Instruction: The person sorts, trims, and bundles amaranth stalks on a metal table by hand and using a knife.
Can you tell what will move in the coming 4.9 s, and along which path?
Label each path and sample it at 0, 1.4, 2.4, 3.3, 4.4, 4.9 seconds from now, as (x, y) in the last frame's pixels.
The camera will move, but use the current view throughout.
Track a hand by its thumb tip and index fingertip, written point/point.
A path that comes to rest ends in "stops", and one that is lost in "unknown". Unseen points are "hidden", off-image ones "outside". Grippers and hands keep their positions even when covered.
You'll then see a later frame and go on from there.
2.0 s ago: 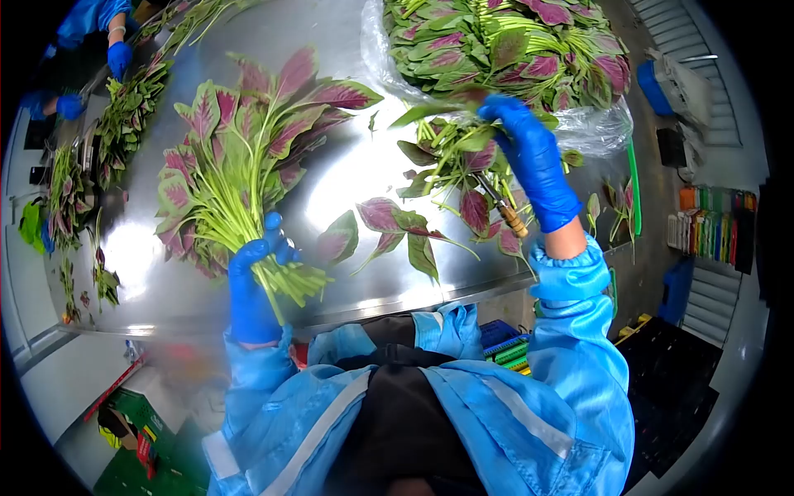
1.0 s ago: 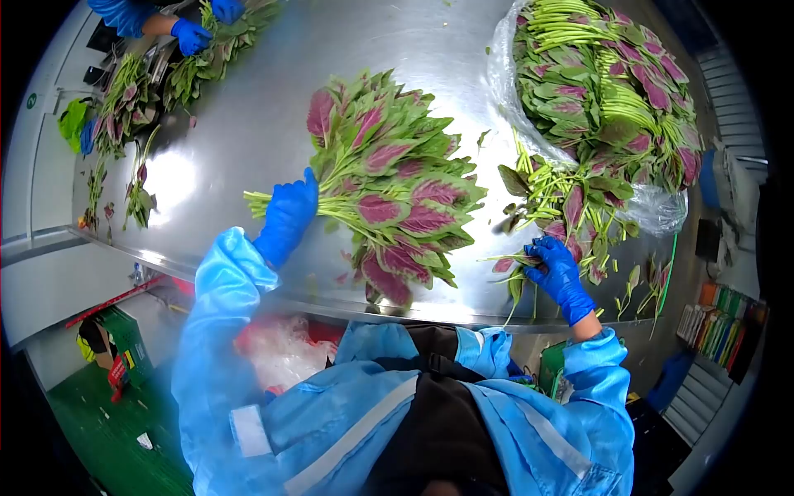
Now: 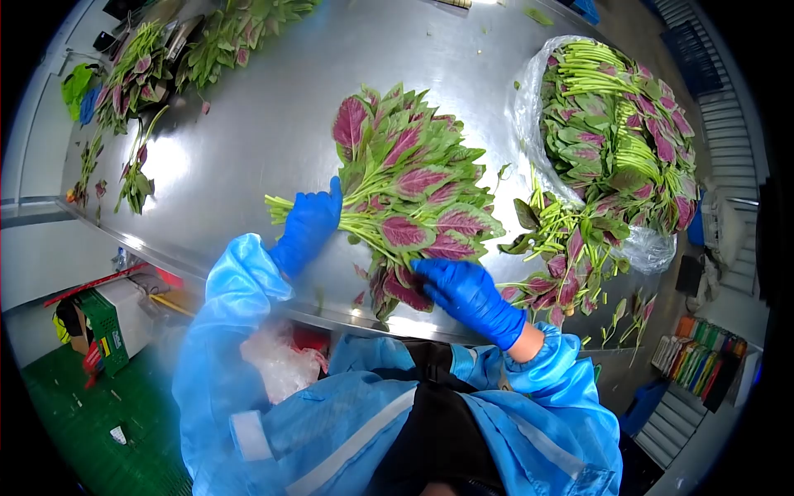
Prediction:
first amaranth bunch with trimmed stems: (395, 198) (350, 78) stops
knife with wooden handle: hidden hidden hidden (569, 302) (592, 292) (592, 292)
left hand: (319, 206)/(332, 180) (272, 78)/(290, 44) (345, 274)/(331, 249) (529, 227)/(529, 196) (539, 208)/(543, 193) (548, 209)/(553, 195)
right hand: (430, 287)/(419, 265) (454, 261)/(449, 272) (429, 285)/(429, 279) (567, 308)/(578, 293) (616, 95)/(613, 62) (617, 88)/(614, 75)

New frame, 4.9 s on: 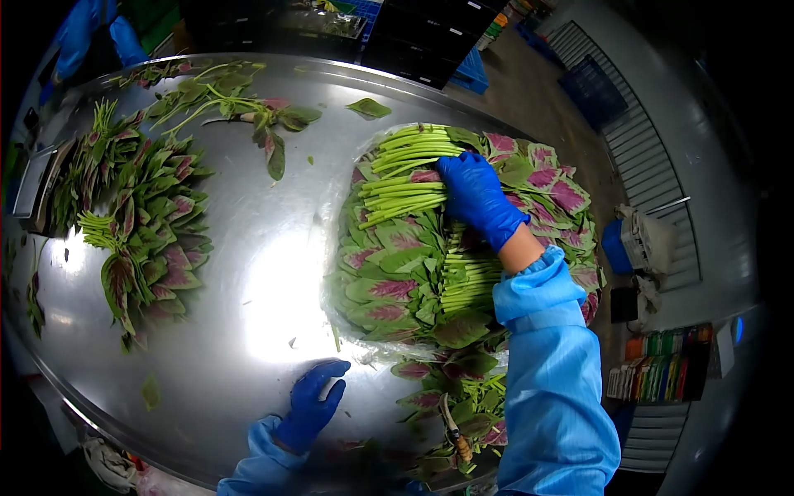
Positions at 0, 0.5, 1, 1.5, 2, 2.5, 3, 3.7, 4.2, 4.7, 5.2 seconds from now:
second amaranth bunch with long stems: (457, 192) (471, 223) (468, 213) (547, 205) (298, 464) (296, 455) (340, 452) (349, 494) outside outside (308, 488)
knife with wooden handle: (455, 433) (455, 433) (455, 433) (455, 433) (455, 433) (455, 433) (431, 450) (378, 480) (417, 467) (420, 446) (420, 446)
left hand: (343, 384)/(345, 369) (350, 381)/(356, 368) (360, 389)/(367, 377) (383, 403)/(385, 382) (277, 435)/(296, 411) (281, 437)/(285, 407) (266, 415)/(279, 389) outside/(373, 488) outside/(364, 492) outside/(350, 487) (308, 495)/(308, 472)
right hand: (449, 188)/(442, 171) (457, 226)/(447, 195) (451, 212)/(444, 180) (573, 208)/(583, 174) (294, 472)/(293, 431) (306, 442)/(300, 420) (449, 437)/(458, 421) outside (415, 483)/(417, 483) outside (310, 485)/(317, 452)

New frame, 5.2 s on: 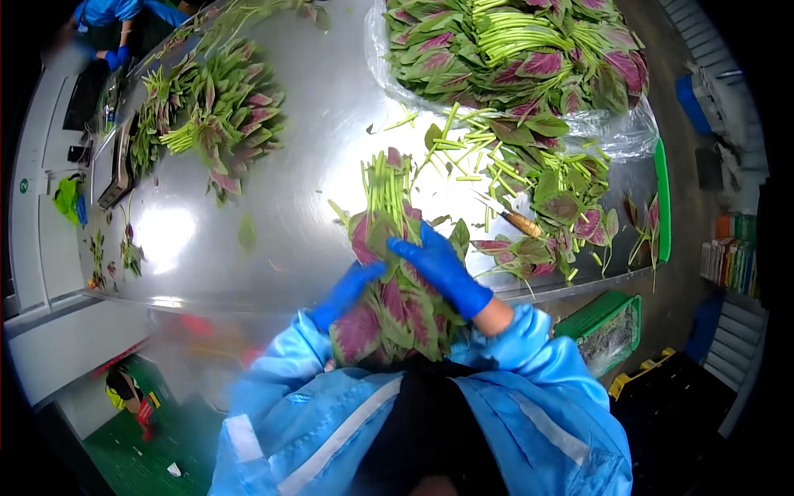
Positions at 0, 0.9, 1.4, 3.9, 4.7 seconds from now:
second amaranth bunch with long stems: (391, 260) (401, 238) (338, 214) (406, 311) (378, 293)
left hand: (389, 261)/(393, 245) (406, 250)/(406, 229) (315, 264)/(329, 244) (375, 359)/(387, 315) (357, 349)/(367, 317)
right hand: (391, 250)/(401, 217) (409, 227)/(416, 203) (343, 274)/(370, 213) (475, 168)/(455, 171) (489, 231)/(480, 221)

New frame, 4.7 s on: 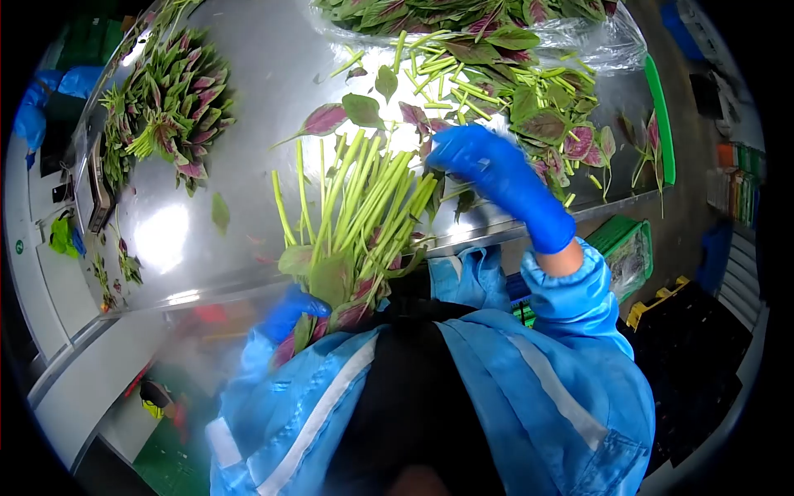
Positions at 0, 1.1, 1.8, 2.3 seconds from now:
right hand: (443, 159)/(435, 149) (404, 190)/(383, 157) (379, 241)/(370, 177) (376, 241)/(379, 187)

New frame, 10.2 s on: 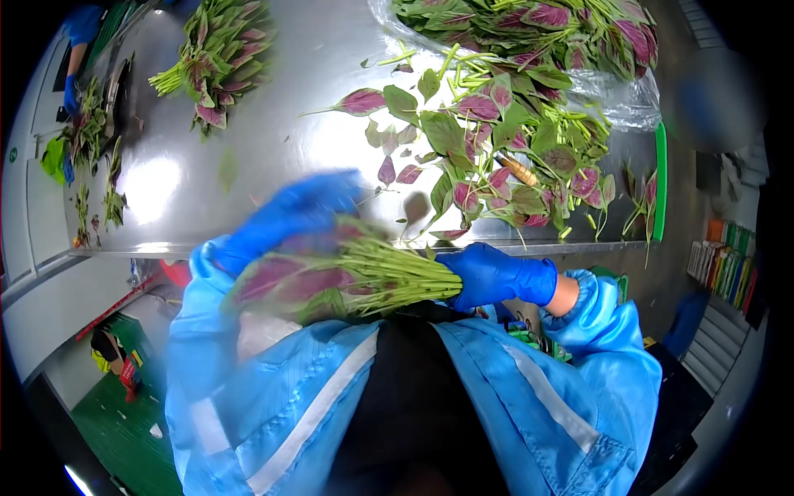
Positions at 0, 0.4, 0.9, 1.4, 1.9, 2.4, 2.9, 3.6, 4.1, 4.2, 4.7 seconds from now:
second amaranth bunch with long stems: (347, 273) (342, 84) (332, 154) (323, 162) (320, 155) (303, 86) (297, 73) (313, 132) (315, 136) (313, 133) (308, 134)
left hand: (328, 222)/(347, 179) (221, 242)/(236, 200) (337, 222)/(351, 207) (321, 237)/(333, 215) (313, 229)/(332, 213) (228, 176)/(233, 174) (195, 172)/(197, 173) (324, 194)/(339, 194) (338, 204)/(349, 185) (340, 206)/(350, 185) (338, 222)/(351, 201)
right hand: (448, 303)/(432, 276) (373, 221)/(368, 182) (351, 231)/(354, 225) (343, 245)/(341, 221) (356, 219)/(352, 220) (427, 113)/(428, 126) (442, 93)/(438, 112) (330, 195)/(334, 207) (327, 217)/(351, 173) (329, 210)/(349, 173) (350, 156)/(353, 142)

